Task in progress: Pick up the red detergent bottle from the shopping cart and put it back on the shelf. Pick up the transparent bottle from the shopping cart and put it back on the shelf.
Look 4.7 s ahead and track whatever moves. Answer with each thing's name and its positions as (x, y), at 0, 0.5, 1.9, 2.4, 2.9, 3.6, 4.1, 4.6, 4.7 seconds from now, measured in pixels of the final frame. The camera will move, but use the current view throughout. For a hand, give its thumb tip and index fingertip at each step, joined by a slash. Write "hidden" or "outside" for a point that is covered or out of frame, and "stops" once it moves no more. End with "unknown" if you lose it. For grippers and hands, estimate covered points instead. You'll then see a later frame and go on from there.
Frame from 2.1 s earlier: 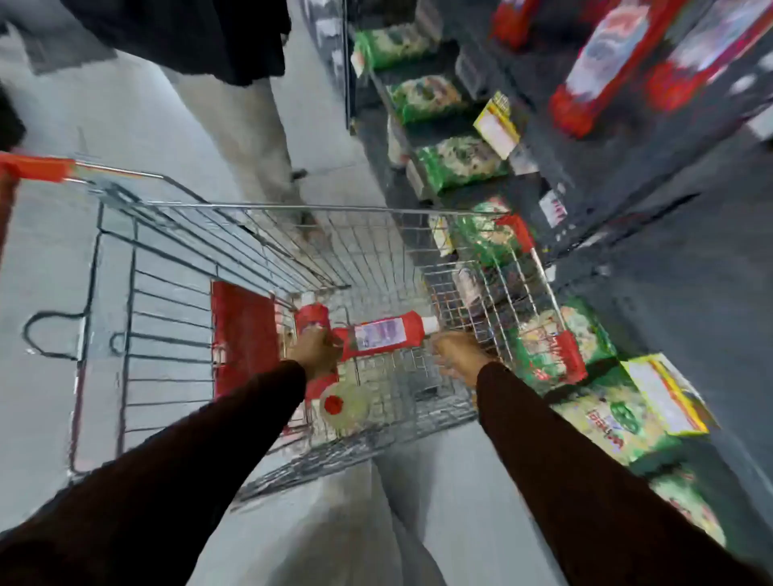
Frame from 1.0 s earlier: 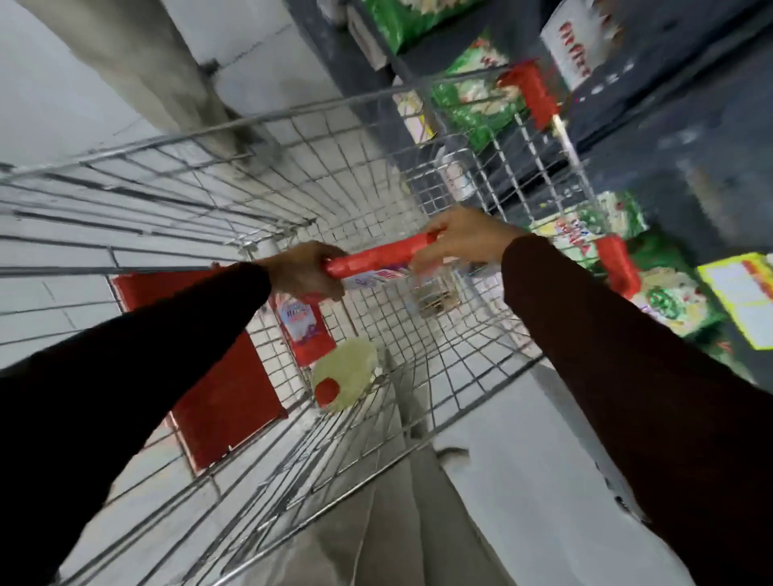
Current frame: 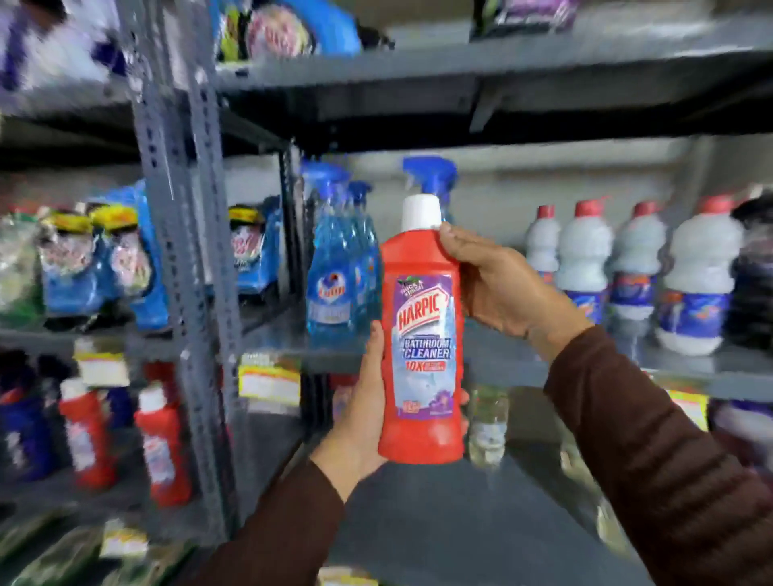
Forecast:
red Harpic bottle with white cap: (422, 338) (494, 257) (301, 441) (309, 431) hidden hidden hidden hidden hidden
transparent bleach bottle with red cap: hidden hidden hidden hidden outside outside (245, 493) (516, 274) (546, 244)
left hand: (391, 334)/(453, 357) (463, 249)/(526, 284) unknown
right hand: (433, 238)/(410, 246) (519, 134)/(486, 145) (301, 433)/(305, 408) (309, 442)/(330, 418) outside outside outside/(254, 530) (497, 340)/(502, 313) (520, 311)/(531, 287)

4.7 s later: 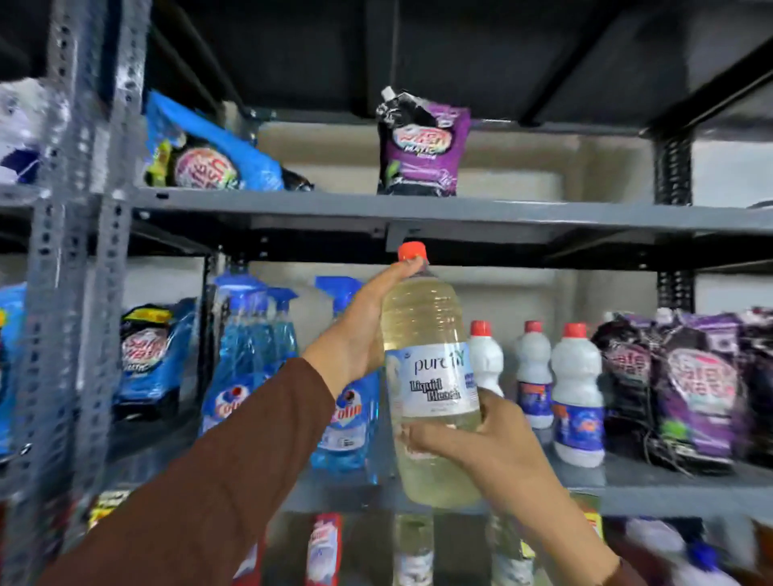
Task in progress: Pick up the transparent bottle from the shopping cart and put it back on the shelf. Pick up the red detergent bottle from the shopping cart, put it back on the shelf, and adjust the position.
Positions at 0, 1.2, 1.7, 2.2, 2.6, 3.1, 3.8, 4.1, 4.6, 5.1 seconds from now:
transparent bleach bottle with red cap: (429, 378) outside outside outside outside stops
red Harpic bottle with white cap: hidden hidden hidden hidden hidden hidden hidden hidden outside (271, 449)
left hand: (427, 266)/(440, 287) outside (439, 563)/(428, 558) outside/(382, 582) outside unknown
right hand: (405, 447)/(417, 421) outside outside outside outside unknown

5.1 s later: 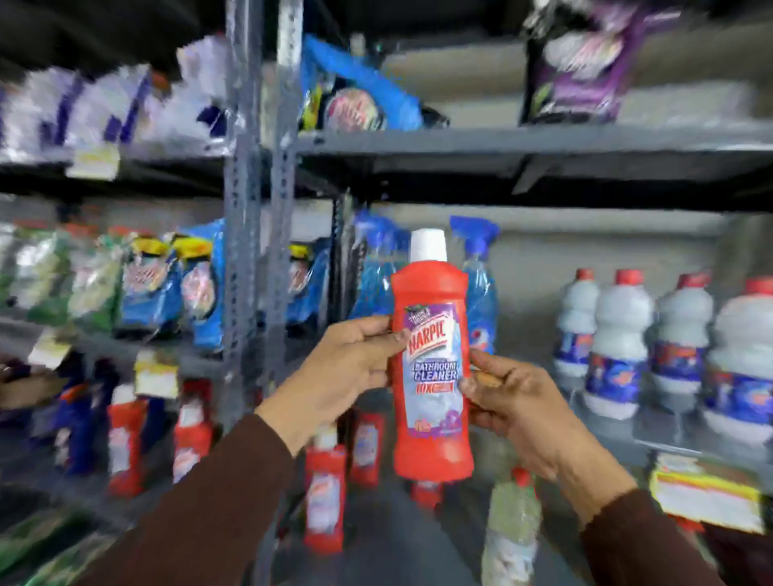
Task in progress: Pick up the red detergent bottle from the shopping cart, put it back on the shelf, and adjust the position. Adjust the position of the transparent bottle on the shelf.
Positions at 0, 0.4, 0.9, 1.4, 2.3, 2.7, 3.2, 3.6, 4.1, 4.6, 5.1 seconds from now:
red Harpic bottle with white cap: (324, 492) (324, 492) (324, 492) (324, 492) (324, 492) (324, 492) (324, 492) (332, 474) (354, 473) (345, 487) (345, 487)
red Harpic bottle with white cap: (430, 360) (534, 284) (478, 361) (405, 509) (411, 495) (429, 499) stops
left hand: (413, 342)/(423, 334) (516, 255)/(522, 248) (460, 346)/(465, 331) (392, 499)/(403, 488) (387, 555)/(387, 526) (399, 566)/(403, 528) (339, 570)/(327, 537) (328, 541)/(326, 505) (336, 539)/(338, 506) outside/(341, 568) (494, 578)/(493, 550)
right hand: (457, 395)/(442, 372) (565, 308)/(549, 286) (503, 396)/(485, 363) (420, 543)/(416, 512) (415, 564)/(418, 526) (430, 567)/(432, 533) outside/(434, 581) (337, 554)/(343, 508) (355, 542)/(362, 508) outside/(394, 569) outside/(528, 555)

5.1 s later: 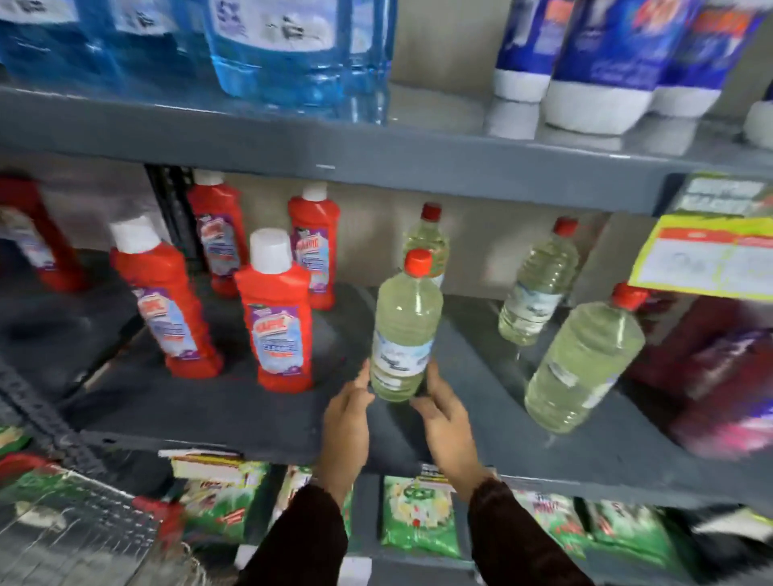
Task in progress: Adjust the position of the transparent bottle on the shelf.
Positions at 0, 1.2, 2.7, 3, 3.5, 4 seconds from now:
transparent bleach bottle with red cap: (405, 330) (430, 331) stops
transparent bleach bottle with red cap: (586, 361) (586, 361) (570, 355) (580, 359) stops
left hand: (372, 392)/(374, 361) (557, 460)/(537, 411) (557, 383)/(536, 374) (572, 383)/(536, 377) (388, 401)/(383, 375) (412, 421)/(401, 379)
right hand: (414, 402)/(419, 359) (652, 402)/(616, 390) (639, 392)/(584, 379) (643, 398)/(595, 387) (480, 414)/(473, 391) (437, 409)/(436, 379)

